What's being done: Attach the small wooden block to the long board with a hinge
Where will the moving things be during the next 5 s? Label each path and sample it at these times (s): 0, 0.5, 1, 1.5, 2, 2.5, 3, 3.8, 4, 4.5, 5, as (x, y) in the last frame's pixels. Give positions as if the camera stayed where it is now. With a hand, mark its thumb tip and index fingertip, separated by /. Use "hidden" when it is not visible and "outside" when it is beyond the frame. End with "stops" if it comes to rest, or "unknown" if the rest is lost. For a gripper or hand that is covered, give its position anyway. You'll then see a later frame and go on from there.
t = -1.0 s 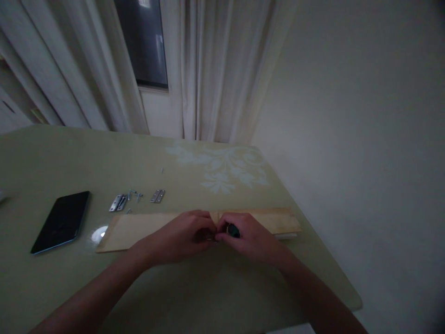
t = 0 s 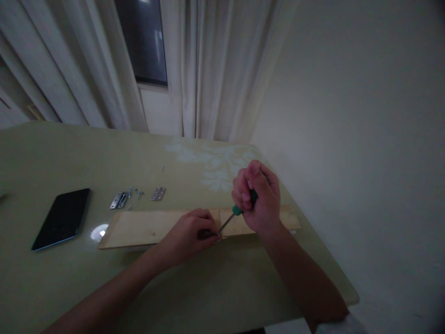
green-handled screwdriver: (237, 211) (233, 216) (230, 224) (239, 216) (237, 219) (233, 217) (233, 219) (232, 216) (231, 215) (238, 218) (233, 212)
right hand: (249, 164)/(252, 185) (246, 177)/(243, 197) (232, 218)/(231, 205) (248, 219)/(254, 205) (240, 221)/(236, 205) (238, 216)/(246, 200) (234, 214)/(242, 199) (235, 219)/(230, 202) (230, 207)/(246, 193) (242, 218)/(243, 207) (230, 213)/(242, 203)

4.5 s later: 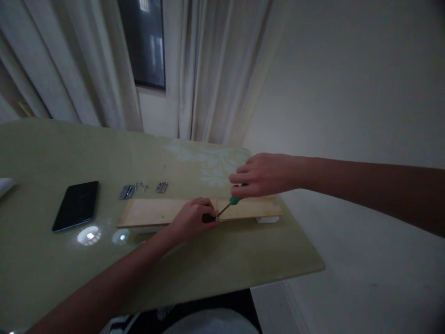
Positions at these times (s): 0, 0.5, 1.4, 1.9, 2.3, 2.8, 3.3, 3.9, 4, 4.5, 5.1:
green-handled screwdriver: (234, 199) (231, 196) (235, 195) (224, 208) (225, 207) (230, 196) (232, 199) (226, 196) (220, 205) (225, 197) (226, 199)
right hand: (238, 198)/(239, 192) (229, 195)/(238, 189) (237, 200)/(240, 191) (231, 196)/(230, 197) (232, 200)/(230, 198) (231, 200)/(236, 199) (229, 203)/(239, 200) (228, 198)/(228, 194) (226, 193)/(226, 197) (228, 199)/(232, 197) (230, 201)/(234, 193)

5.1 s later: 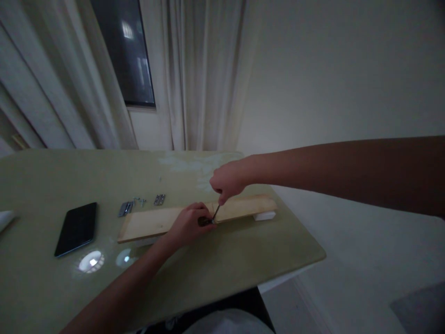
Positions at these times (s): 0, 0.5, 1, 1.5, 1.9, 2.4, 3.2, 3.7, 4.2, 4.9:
right hand: (224, 204)/(228, 196) (222, 200)/(218, 197) (222, 198)/(226, 198) (220, 203)/(230, 195) (226, 205)/(231, 195) (221, 203)/(228, 194) (227, 205)/(235, 196) (226, 197)/(221, 194) (221, 201)/(226, 197) (222, 200)/(222, 198)

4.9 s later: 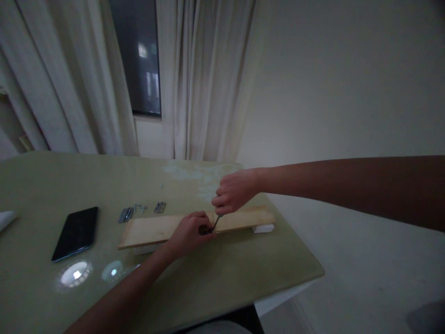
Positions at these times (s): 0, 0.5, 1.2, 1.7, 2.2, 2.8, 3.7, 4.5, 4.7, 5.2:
green-handled screwdriver: (220, 214) (223, 212) (220, 206) (220, 209) (215, 218) (219, 210) (218, 211) (235, 196) (237, 208) (230, 207)
left hand: (214, 233)/(211, 233) (214, 233)/(211, 232) (213, 233)/(210, 233) (213, 233)/(210, 233) (212, 232)/(209, 233) (213, 233)/(210, 233) (214, 233)/(212, 233) (214, 234)/(213, 230) (209, 235)/(211, 217) (205, 224)/(210, 214)
right hand: (223, 208)/(223, 207) (225, 212)/(234, 208) (222, 211)/(228, 207) (224, 213)/(229, 204) (219, 211)/(216, 208) (221, 216)/(230, 208) (222, 216)/(226, 209) (241, 201)/(240, 196) (237, 213)/(241, 214) (219, 215)/(219, 212)

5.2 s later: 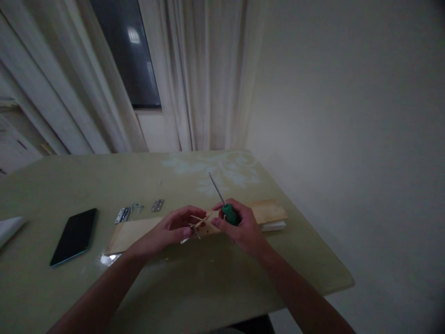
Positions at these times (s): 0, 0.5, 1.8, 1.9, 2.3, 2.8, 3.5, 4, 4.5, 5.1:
green-handled screwdriver: (226, 209) (206, 220) (130, 195) (143, 185) (217, 200) (220, 210) (212, 226) (216, 231) (216, 228) (224, 218)
small wooden block: (202, 225) (182, 228) (145, 208) (145, 201) (162, 196) (184, 196) (190, 203) (196, 221) (205, 221) (213, 223)
small silver hinge: (191, 235) (180, 239) (157, 222) (154, 217) (177, 201) (198, 202) (201, 210) hidden hidden hidden
left hand: (194, 232)/(205, 216) (177, 225)/(192, 217) (142, 213)/(150, 203) (142, 208)/(148, 199) (169, 205)/(166, 195) (189, 206)/(183, 197) (193, 215)/(190, 206) (204, 227)/(206, 216) (203, 235)/(212, 232) (208, 231)/(212, 233)
right hand: (211, 220)/(214, 215) (196, 227)/(194, 222) (126, 194)/(132, 187) (134, 189)/(143, 187) (198, 205)/(203, 209) (202, 214)/(203, 220) (204, 224)/(202, 222) (208, 232)/(205, 230) (206, 229)/(206, 228) (219, 224)/(217, 218)

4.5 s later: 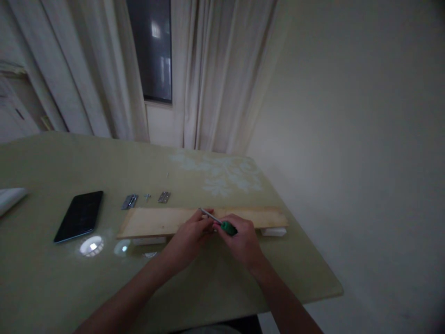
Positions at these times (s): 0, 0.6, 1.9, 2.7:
green-handled screwdriver: (225, 225) (234, 217) (242, 213) (238, 212)
right hand: (215, 225)/(214, 225) (230, 222)/(227, 216) (252, 216)/(248, 220) (250, 214)/(250, 219)

